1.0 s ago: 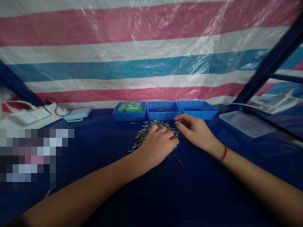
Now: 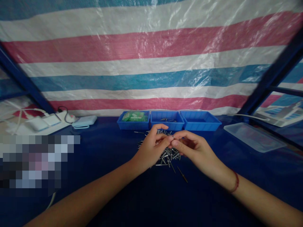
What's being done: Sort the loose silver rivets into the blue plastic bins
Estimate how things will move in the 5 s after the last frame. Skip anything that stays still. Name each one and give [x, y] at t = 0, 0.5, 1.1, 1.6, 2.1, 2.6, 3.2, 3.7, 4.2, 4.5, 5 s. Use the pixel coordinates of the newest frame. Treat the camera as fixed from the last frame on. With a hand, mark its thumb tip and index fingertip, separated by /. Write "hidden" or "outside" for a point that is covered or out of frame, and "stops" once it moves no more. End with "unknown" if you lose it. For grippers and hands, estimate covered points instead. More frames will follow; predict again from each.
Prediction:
silver rivet: [171, 139] [173, 141] [171, 140] [177, 113] hidden hidden hidden hidden hidden hidden hidden
silver rivet: hidden hidden hidden hidden hidden [174, 144] [174, 144] [173, 142] [175, 113] hidden hidden
left hand: [171, 138]/[168, 130] [173, 146]/[174, 149] [166, 142]/[168, 140] [163, 140]/[167, 135] [174, 157]/[174, 157] [170, 145]/[171, 147] [174, 149]/[174, 150] [170, 145]/[170, 145] [172, 150]/[173, 141] [176, 159]/[178, 152] [176, 156]/[176, 155]
right hand: [171, 142]/[171, 141] [172, 143]/[171, 143] [173, 142]/[168, 140] [177, 114]/[176, 114] [181, 137]/[179, 132] [178, 147]/[175, 146] [175, 147]/[173, 144] [175, 145]/[171, 143] [177, 117]/[178, 120] [179, 127]/[179, 125] [181, 135]/[178, 137]

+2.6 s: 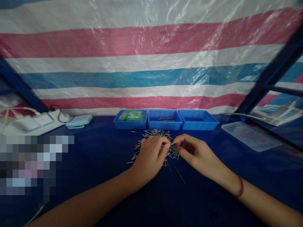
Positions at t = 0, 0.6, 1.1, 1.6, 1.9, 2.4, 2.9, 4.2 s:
silver rivet: [172, 144] [172, 144] [171, 143] [173, 113] hidden hidden hidden hidden
silver rivet: hidden hidden hidden hidden hidden hidden [172, 142] [174, 114]
left hand: [168, 145]/[170, 147] [172, 149]/[172, 150] [168, 145]/[168, 145] [170, 150]/[171, 141] [174, 160]/[176, 152] [174, 157]/[174, 156] [169, 144]/[170, 144] [168, 145]/[171, 148]
right hand: [176, 147]/[174, 146] [173, 148]/[171, 145] [174, 145]/[169, 144] [176, 116]/[176, 120] [177, 127]/[177, 125] [179, 135]/[176, 137] [177, 142]/[173, 143] [177, 117]/[176, 119]

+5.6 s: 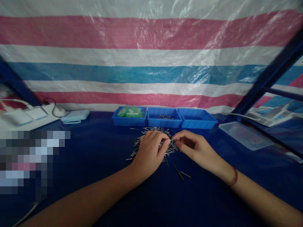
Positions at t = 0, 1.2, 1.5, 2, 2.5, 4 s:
silver rivet: [171, 140] [172, 140] [177, 113] hidden hidden hidden
silver rivet: [186, 175] [186, 175] [186, 175] [186, 180] [179, 159] [169, 136]
left hand: [168, 141]/[168, 142] [170, 143]/[170, 144] [174, 148]/[171, 150] [188, 181]/[185, 177] [179, 159]/[175, 157] [165, 139]/[167, 138]
right hand: [174, 142]/[172, 140] [174, 143]/[170, 144] [180, 116]/[177, 117] [175, 132]/[173, 131] [173, 139]/[170, 142] [169, 139]/[169, 139]

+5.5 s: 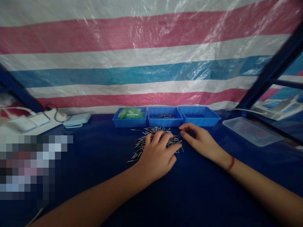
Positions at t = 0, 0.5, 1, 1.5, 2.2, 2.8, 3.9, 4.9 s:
left hand: [173, 152]/[182, 145] [176, 149]/[179, 148] [171, 142]/[177, 138] [174, 143]/[175, 143] [174, 144]/[176, 143] [174, 142]/[174, 140] [174, 155]/[178, 153] [170, 141]/[172, 136]
right hand: [182, 132]/[179, 129] [182, 136]/[178, 134] [179, 147]/[176, 146] [178, 143]/[176, 141] [179, 144]/[176, 141] [176, 144]/[172, 143] [182, 130]/[177, 133] [173, 143]/[170, 141]

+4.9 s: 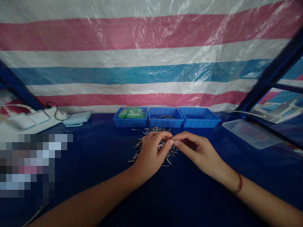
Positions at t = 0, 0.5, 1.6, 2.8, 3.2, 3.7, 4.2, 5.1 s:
silver rivet: [172, 139] [174, 140] [167, 116] hidden hidden hidden hidden hidden
left hand: [170, 141]/[172, 137] [171, 143]/[172, 142] [164, 143]/[168, 133] [169, 150]/[171, 150] [168, 149]/[170, 149] [169, 149]/[168, 151] [173, 142]/[172, 138] [168, 139]/[170, 139]
right hand: [174, 143]/[170, 142] [176, 143]/[173, 139] [172, 115]/[172, 113] [176, 142]/[172, 144] [176, 142]/[172, 145] [175, 143]/[171, 146] [173, 145]/[170, 150] [176, 141]/[174, 138]

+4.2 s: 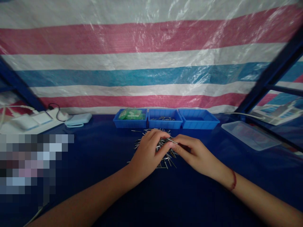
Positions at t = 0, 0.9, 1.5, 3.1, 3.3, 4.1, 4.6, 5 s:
silver rivet: [172, 141] [172, 138] [164, 108] hidden hidden hidden hidden hidden
left hand: [171, 143]/[171, 139] [167, 140]/[169, 140] [159, 132]/[160, 127] unknown
right hand: [171, 146]/[168, 151] [174, 142]/[173, 139] [165, 112]/[166, 109] [185, 146]/[179, 144] [182, 144]/[178, 143] [166, 149]/[168, 152] [162, 150]/[163, 155] [166, 150]/[166, 144]

